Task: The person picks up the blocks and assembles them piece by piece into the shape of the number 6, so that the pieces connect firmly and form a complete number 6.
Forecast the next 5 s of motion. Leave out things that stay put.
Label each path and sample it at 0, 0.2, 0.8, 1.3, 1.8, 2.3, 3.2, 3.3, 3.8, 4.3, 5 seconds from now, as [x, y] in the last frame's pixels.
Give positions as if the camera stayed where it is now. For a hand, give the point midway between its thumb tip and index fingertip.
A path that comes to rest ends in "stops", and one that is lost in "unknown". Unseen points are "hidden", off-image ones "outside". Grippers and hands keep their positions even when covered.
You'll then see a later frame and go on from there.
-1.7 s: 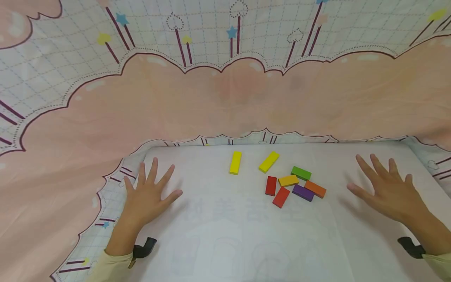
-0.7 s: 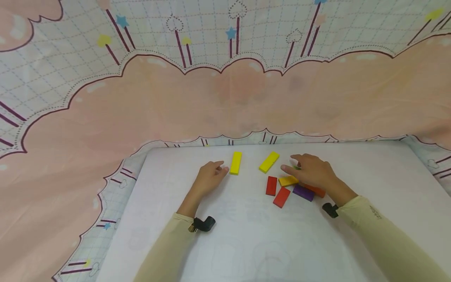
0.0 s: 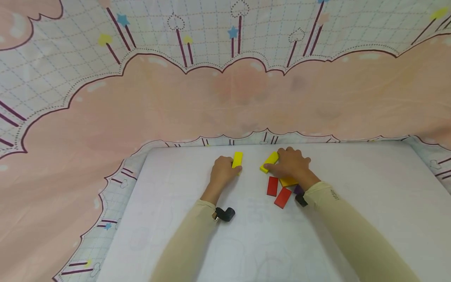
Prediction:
long yellow block: [237, 162] [238, 162] [239, 167] [233, 185] [232, 190] [231, 188] stops
long yellow block: [270, 161] [270, 161] [265, 160] [253, 160] [241, 162] [239, 162] stops
left hand: [232, 167] [232, 165] [232, 171] [227, 184] [226, 185] [224, 183] [224, 188] [224, 188] stops
right hand: [267, 161] [267, 160] [261, 155] [252, 156] [239, 158] stops

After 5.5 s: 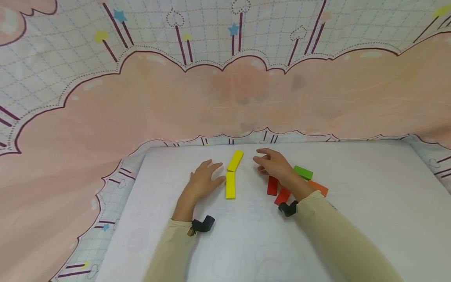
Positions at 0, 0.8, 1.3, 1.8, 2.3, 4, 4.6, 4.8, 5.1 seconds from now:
short amber block: [290, 180] [290, 180] [289, 180] [290, 180] [291, 181] [280, 181] [266, 184] [263, 184] [256, 186]
right hand: [250, 155] [282, 176] [287, 180] [287, 181] [287, 181] [275, 176] [260, 179] [257, 177] [251, 180]

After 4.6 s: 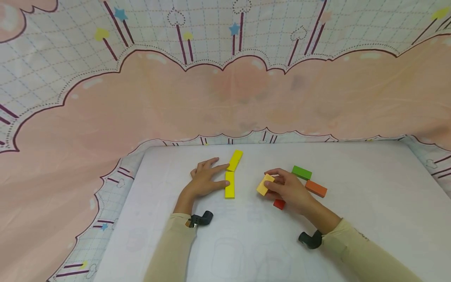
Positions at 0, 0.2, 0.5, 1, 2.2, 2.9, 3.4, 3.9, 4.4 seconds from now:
short amber block: [266, 184] [262, 184] [256, 185] [247, 190] [242, 197] stops
right hand: [259, 178] [256, 177] [250, 180] [242, 186] [238, 194] stops

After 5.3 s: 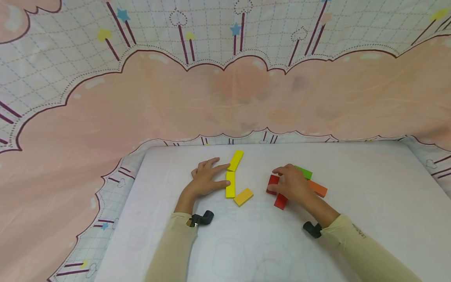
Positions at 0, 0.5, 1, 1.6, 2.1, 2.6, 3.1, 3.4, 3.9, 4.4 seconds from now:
dark red block: [273, 184] [273, 184] [271, 185] [261, 185] [261, 192] [265, 197] stops
right hand: [266, 180] [269, 183] [265, 184] [256, 181] [256, 188] [258, 192] [256, 192] [257, 192] [259, 196] [259, 198]

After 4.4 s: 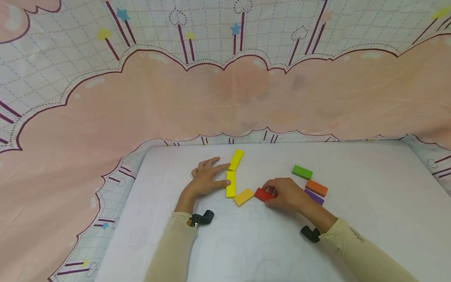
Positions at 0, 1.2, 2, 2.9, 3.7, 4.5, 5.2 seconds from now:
bright red block: [283, 202] [283, 202] [283, 202] [283, 202] [295, 196] [289, 201] [284, 207]
right hand: [259, 197] [259, 196] [259, 196] [274, 183] [289, 196] [284, 196] [278, 201]

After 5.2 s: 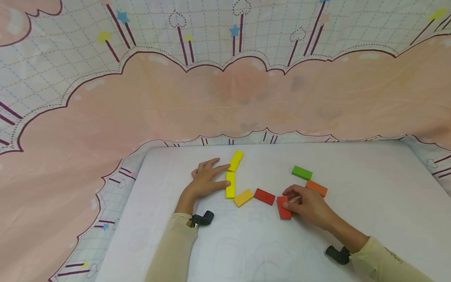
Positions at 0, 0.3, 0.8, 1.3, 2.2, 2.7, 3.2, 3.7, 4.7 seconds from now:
purple block: [317, 197] [317, 197] [317, 197] [317, 197] [317, 197] [317, 197] [313, 197] [310, 197] [302, 203]
right hand: [278, 201] [277, 203] [276, 204] [276, 208] [276, 209] [276, 209] [281, 205] [305, 200] [301, 208]

